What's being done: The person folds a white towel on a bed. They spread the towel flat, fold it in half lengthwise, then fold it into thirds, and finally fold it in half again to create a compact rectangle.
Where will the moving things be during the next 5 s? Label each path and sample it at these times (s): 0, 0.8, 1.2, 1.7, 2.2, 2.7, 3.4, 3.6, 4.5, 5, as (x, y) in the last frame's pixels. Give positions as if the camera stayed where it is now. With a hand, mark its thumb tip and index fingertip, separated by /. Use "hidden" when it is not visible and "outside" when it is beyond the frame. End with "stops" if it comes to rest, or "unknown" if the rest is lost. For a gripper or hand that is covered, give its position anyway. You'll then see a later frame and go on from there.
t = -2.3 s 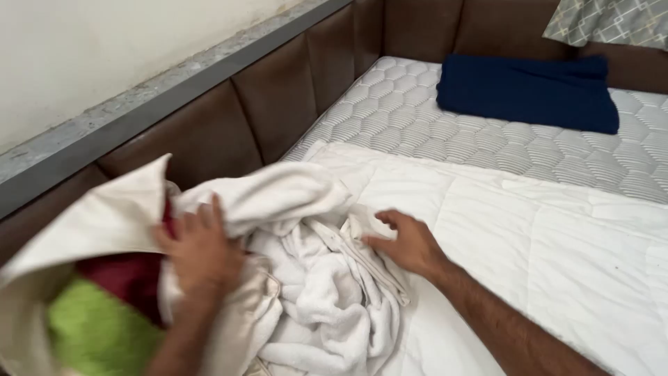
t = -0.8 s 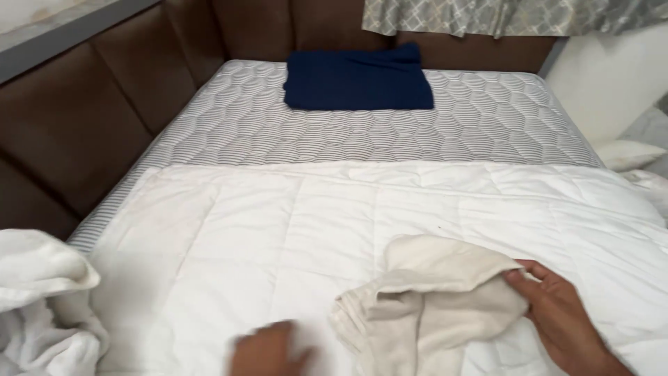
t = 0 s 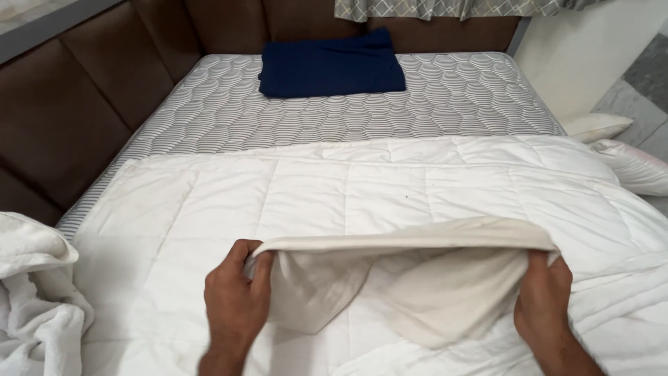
cream striped towel: (412, 272) (401, 215) (408, 263) (412, 269) (416, 272) (425, 260) (415, 263) (417, 264) (339, 241) (379, 52)
left hand: (261, 247)/(260, 250) (218, 241)/(224, 224) (241, 317)/(248, 308) (257, 286)/(233, 270) (275, 275)/(257, 268) (343, 313)/(350, 290) (287, 276)/(282, 284) (253, 262)/(250, 265) (240, 203)/(250, 210) outside
right hand: (530, 243)/(525, 233) (573, 209)/(559, 186) (549, 302)/(538, 287) (525, 291)/(529, 285) (495, 295)/(499, 283) (403, 284)/(394, 291) (360, 273)/(377, 278) (374, 272)/(380, 285) (436, 171)/(429, 171) unknown

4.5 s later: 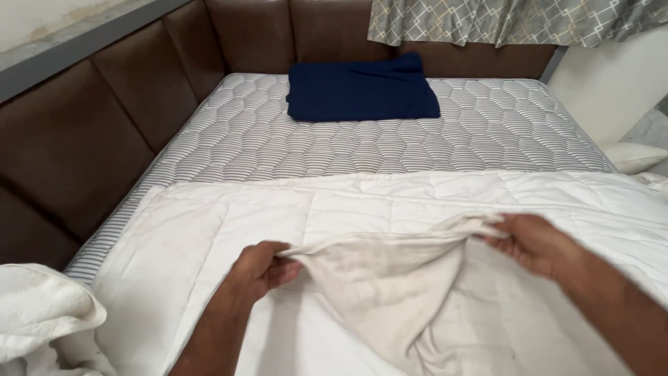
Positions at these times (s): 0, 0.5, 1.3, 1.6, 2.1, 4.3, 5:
cream striped towel: (391, 292) (467, 98) (445, 268) (433, 280) (440, 290) (452, 336) (445, 319)
left hand: (283, 241)/(292, 249) outside (331, 344)/(326, 345) (338, 346)/(327, 354) (319, 348)/(316, 355) unknown

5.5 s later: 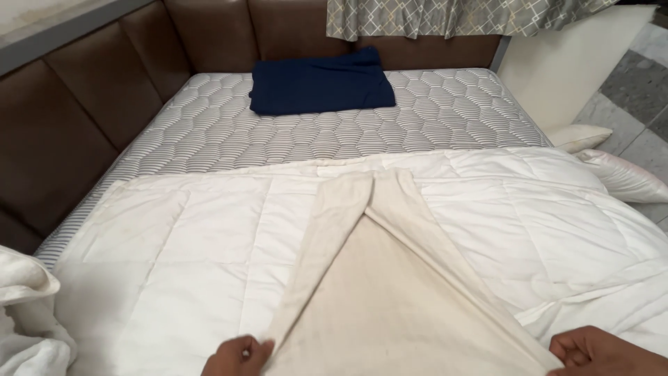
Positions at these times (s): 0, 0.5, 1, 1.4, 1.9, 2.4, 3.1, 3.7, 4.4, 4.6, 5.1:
cream striped towel: (386, 308) (381, 304) (387, 306) (402, 329) (396, 328) (396, 310) (378, 282) (400, 343) (378, 246) (331, 53) (340, 163)
left hand: (269, 338)/(259, 357) (291, 303)/(277, 328) (252, 317)/(249, 336) outside (298, 290)/(283, 311) (300, 253)/(303, 260) (273, 230)/(278, 239) (272, 363)/(260, 351) (276, 227)/(259, 237) (251, 77)/(223, 63) (232, 228)/(240, 227)
right hand: (550, 369)/(555, 367) (476, 296)/(481, 309) (521, 293)/(514, 304) (554, 336)/(559, 347) (484, 282)/(495, 289) (440, 227)/(447, 234) (456, 208)/(462, 215) (521, 359)/(518, 332) (466, 218)/(477, 203) (441, 101)/(455, 74) (491, 178)/(490, 175)

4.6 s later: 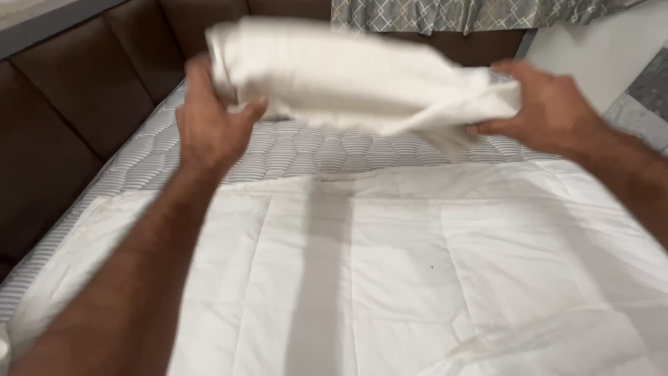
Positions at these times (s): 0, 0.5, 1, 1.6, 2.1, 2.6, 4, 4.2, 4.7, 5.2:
cream striped towel: (355, 78) (363, 202) (391, 270) (395, 327) (401, 326) (404, 332) (404, 358) stops
left hand: (264, 108)/(233, 92) (238, 282)/(247, 278) outside outside outside outside outside outside outside/(338, 366) outside/(267, 353)
right hand: (484, 134)/(501, 102) (544, 226)/(541, 220) outside/(589, 359) outside outside outside outside/(577, 375) outside outside outside/(577, 345)

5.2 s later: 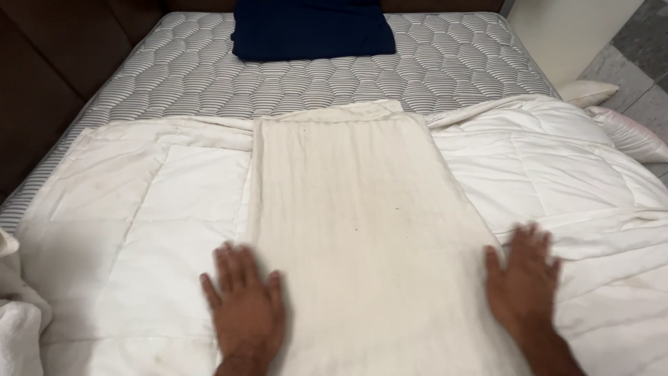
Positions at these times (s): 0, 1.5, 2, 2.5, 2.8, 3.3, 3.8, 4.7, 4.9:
cream striped towel: (371, 240) (371, 240) (371, 240) (371, 240) (371, 240) (368, 240) (369, 234) (366, 224) (365, 223)
left hand: (281, 274)/(250, 245) (294, 308)/(275, 266) (290, 311)/(270, 270) (244, 353)/(257, 309) (263, 366)/(262, 323) outside/(267, 362) (251, 317)/(244, 316) (247, 276)/(243, 290) (244, 270)/(238, 283)
right hand: (478, 253)/(509, 226) (481, 274)/(494, 240) (497, 274)/(509, 246) (523, 331)/(482, 280) (504, 346)/(493, 288) (521, 344)/(498, 316) (516, 281)/(521, 286) (501, 237)/(505, 241) (498, 235)/(504, 238)

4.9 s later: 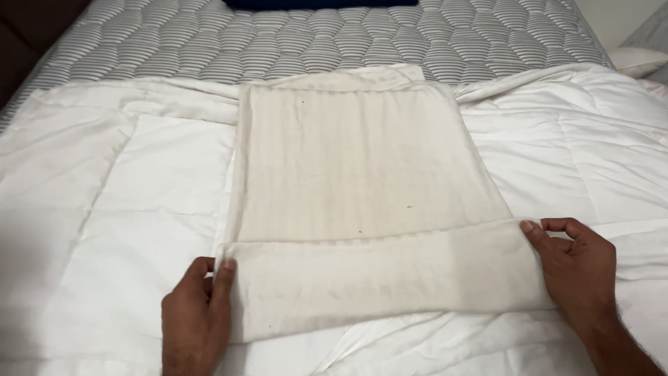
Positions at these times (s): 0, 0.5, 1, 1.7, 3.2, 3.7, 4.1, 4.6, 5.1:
cream striped towel: (371, 209) (371, 205) (376, 195) (385, 240) outside (376, 208) (380, 245) (381, 266) (382, 278)
left hand: (229, 262)/(223, 275) (236, 279)/(216, 279) (214, 263)/(215, 264) (228, 328)/(218, 330) outside (169, 301)/(182, 288) (236, 337)/(216, 347) outside outside/(368, 323)
right hand: (527, 228)/(533, 231) (537, 238)/(543, 245) (551, 249)/(553, 256) (560, 323)/(575, 334) outside/(562, 10) (551, 242)/(546, 241) (532, 309)/(535, 314) (528, 333)/(543, 336) (439, 375)/(435, 318)

